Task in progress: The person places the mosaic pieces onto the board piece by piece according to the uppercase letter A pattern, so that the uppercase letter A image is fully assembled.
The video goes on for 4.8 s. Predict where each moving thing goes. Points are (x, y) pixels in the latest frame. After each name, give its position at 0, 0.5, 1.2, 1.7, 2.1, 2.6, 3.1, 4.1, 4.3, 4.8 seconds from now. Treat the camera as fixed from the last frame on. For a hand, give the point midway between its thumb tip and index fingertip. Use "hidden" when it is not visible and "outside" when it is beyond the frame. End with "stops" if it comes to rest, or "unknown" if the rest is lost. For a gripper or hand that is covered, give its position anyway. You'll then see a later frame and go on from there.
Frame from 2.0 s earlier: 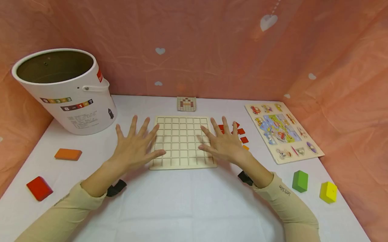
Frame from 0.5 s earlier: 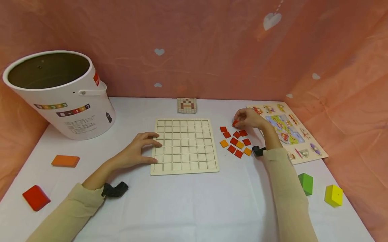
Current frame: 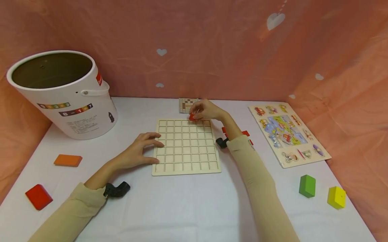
red square mosaic tile: (192, 118) (185, 122) stops
red square mosaic tile: (246, 133) (246, 133) (246, 133) (246, 133) (246, 133) (246, 133) (245, 126) (178, 126) stops
right hand: (190, 116) (181, 121) (206, 115) (241, 133) (242, 134) (244, 134) (240, 125) (175, 124) (174, 122) (175, 135)

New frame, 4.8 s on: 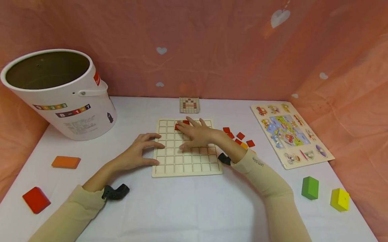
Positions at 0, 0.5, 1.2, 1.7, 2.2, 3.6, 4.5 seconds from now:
red square mosaic tile: (227, 130) (227, 130) (227, 130) (227, 130) (226, 130) (195, 128) (195, 129)
right hand: (175, 136) (177, 140) (205, 125) (223, 129) (223, 130) (192, 127) (191, 127)

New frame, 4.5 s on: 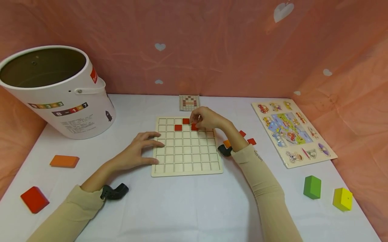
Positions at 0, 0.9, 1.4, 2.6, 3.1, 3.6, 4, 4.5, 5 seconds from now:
red square mosaic tile: (243, 134) (243, 134) (243, 134) (224, 125) (181, 126) (171, 134) stops
right hand: (191, 125) (192, 125) (229, 125) (220, 126) (179, 125) (168, 131) (169, 135) (170, 148) (218, 132)

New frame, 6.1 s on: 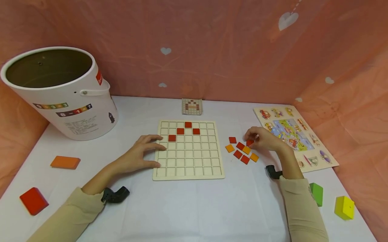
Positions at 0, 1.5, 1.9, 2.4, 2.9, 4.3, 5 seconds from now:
red square mosaic tile: (250, 143) (175, 145) (174, 145) stops
red square mosaic tile: (233, 140) (233, 140) (233, 140) (233, 140) (233, 140) (201, 141) (177, 155)
right hand: (245, 143) (172, 150) unknown

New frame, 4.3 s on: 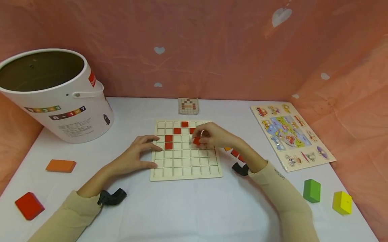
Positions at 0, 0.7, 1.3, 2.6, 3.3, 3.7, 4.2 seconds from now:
red square mosaic tile: (197, 141) (174, 156) hidden (168, 154) stops
red square mosaic tile: (237, 145) (237, 145) (237, 145) (237, 145) (239, 145) (216, 139) (202, 137)
right hand: (195, 141) (175, 157) unknown

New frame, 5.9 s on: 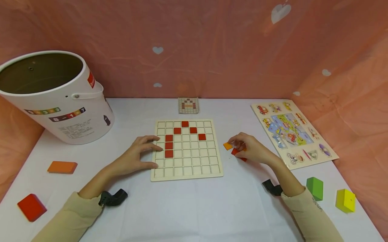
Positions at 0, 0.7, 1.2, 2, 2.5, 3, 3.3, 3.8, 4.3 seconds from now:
red square mosaic tile: (235, 152) (236, 154) (212, 145) (203, 144) stops
red square mosaic tile: (244, 159) (244, 159) (244, 159) (244, 159) (244, 159) (244, 159) (241, 160) (241, 160) (228, 152)
right hand: (230, 150) (232, 153) (209, 143) (202, 143) (229, 153) (239, 159) (238, 161) (236, 161) (223, 154)

